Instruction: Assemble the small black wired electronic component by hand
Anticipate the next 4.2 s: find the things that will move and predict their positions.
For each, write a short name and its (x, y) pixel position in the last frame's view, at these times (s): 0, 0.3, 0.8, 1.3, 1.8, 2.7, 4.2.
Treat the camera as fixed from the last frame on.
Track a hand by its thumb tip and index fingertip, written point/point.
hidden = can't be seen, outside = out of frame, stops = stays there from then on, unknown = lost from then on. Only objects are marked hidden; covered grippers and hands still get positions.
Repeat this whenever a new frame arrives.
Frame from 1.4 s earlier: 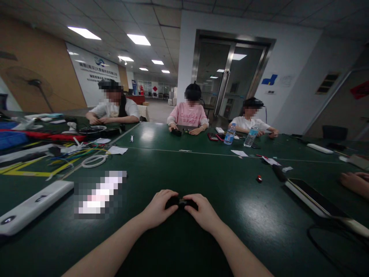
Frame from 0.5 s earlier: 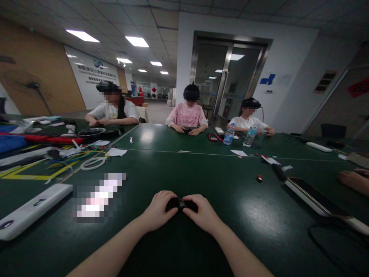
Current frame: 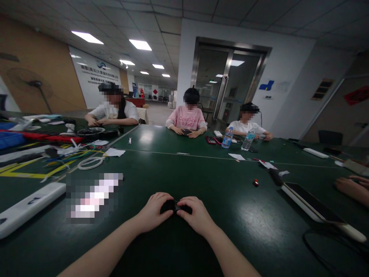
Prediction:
small dark clip-on cover piece: (178, 205) (177, 205) (182, 202) (190, 196) (194, 195) (193, 196) (177, 203)
right hand: (178, 212)/(177, 205) (177, 215)/(176, 207) (182, 205)/(181, 199) (190, 200)/(189, 192) (192, 199)/(192, 191) (191, 199)/(191, 193) (178, 214)/(175, 206)

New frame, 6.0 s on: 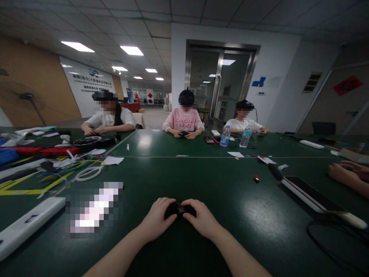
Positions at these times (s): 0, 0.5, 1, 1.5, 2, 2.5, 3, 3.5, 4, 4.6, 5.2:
small dark clip-on cover piece: (181, 210) (182, 211) (182, 211) (182, 209) (183, 209) (194, 201) (199, 197) (207, 193) (204, 195) (185, 209) (183, 212)
right hand: (185, 216)/(181, 207) (185, 217)/(180, 209) (183, 217)/(181, 210) (184, 215)/(182, 210) (183, 216)/(182, 209) (194, 205)/(192, 197) (200, 201)/(197, 193) (205, 195)/(203, 189) (201, 197)/(200, 193) (184, 216)/(182, 208) (185, 221)/(180, 207)

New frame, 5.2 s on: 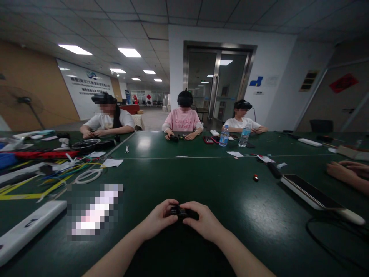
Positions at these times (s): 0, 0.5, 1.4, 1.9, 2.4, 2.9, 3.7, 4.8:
small dark clip-on cover piece: (183, 212) (182, 210) (181, 212) (181, 211) (182, 211) (188, 205) (203, 190) (200, 193)
right hand: (185, 221)/(180, 208) (186, 219)/(182, 212) (185, 219)/(180, 210) (182, 216)/(180, 209) (182, 217)/(180, 210) (188, 206)/(187, 199) (203, 193)/(202, 189) (200, 197)/(199, 192)

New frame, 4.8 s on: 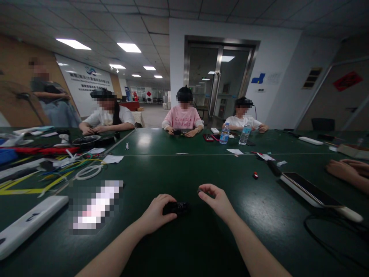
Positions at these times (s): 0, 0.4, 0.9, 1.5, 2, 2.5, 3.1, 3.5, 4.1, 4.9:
small dark clip-on cover piece: (199, 190) (192, 199) (180, 208) (181, 210) (180, 208) (180, 204) (181, 206) (181, 208) (183, 208) (197, 190)
right hand: (199, 193)/(199, 189) (192, 202)/(191, 196) (181, 215)/(178, 209) (182, 217)/(179, 212) (185, 220)/(180, 202) (186, 210)/(182, 199) (183, 212)/(180, 202) (182, 214)/(181, 206) (182, 213)/(182, 208) (197, 193)/(196, 186)

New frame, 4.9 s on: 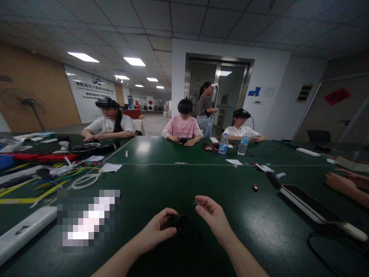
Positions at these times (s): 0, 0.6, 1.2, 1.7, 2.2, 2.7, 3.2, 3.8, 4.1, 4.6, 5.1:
black electronic component body: (177, 221) (176, 220) (176, 219) (175, 221) (173, 221) (174, 221) (173, 221) (174, 219) (175, 225) (173, 227) (170, 229)
small dark clip-on cover piece: (196, 202) (202, 201) (200, 202) (186, 216) (180, 223) (179, 223) (178, 220) (180, 218) (181, 224) (180, 227) (179, 229)
left hand: (177, 231)/(178, 217) (176, 231)/(177, 217) (176, 230)/(177, 216) (177, 233)/(178, 217) (177, 232)/(178, 217) (178, 231)/(178, 217) (177, 232)/(178, 218) (177, 230)/(178, 215) (176, 236)/(178, 221) (175, 237)/(177, 221) (173, 238)/(176, 223)
right hand: (196, 206)/(195, 198) (202, 202)/(200, 198) (201, 203)/(199, 197) (185, 222)/(183, 217) (180, 228)/(177, 222) (179, 232)/(176, 221) (182, 228)/(177, 222) (183, 227)/(179, 214) (186, 235)/(182, 217) (183, 237)/(180, 221) (180, 238)/(178, 227)

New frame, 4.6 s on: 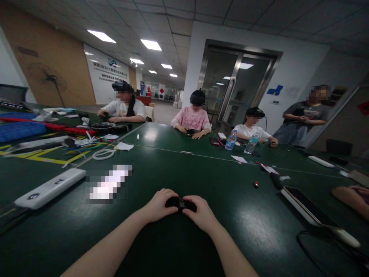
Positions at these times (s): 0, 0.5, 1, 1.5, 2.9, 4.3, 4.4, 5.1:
small dark clip-on cover piece: (182, 203) (181, 205) (184, 201) (195, 195) (199, 195) (181, 205) stops
right hand: (184, 211)/(183, 199) (181, 212)/(180, 203) (184, 206)/(183, 198) (195, 199)/(194, 191) (199, 197)/(197, 192) (183, 213)/(180, 199) (184, 213)/(181, 198) (184, 210)/(180, 204)

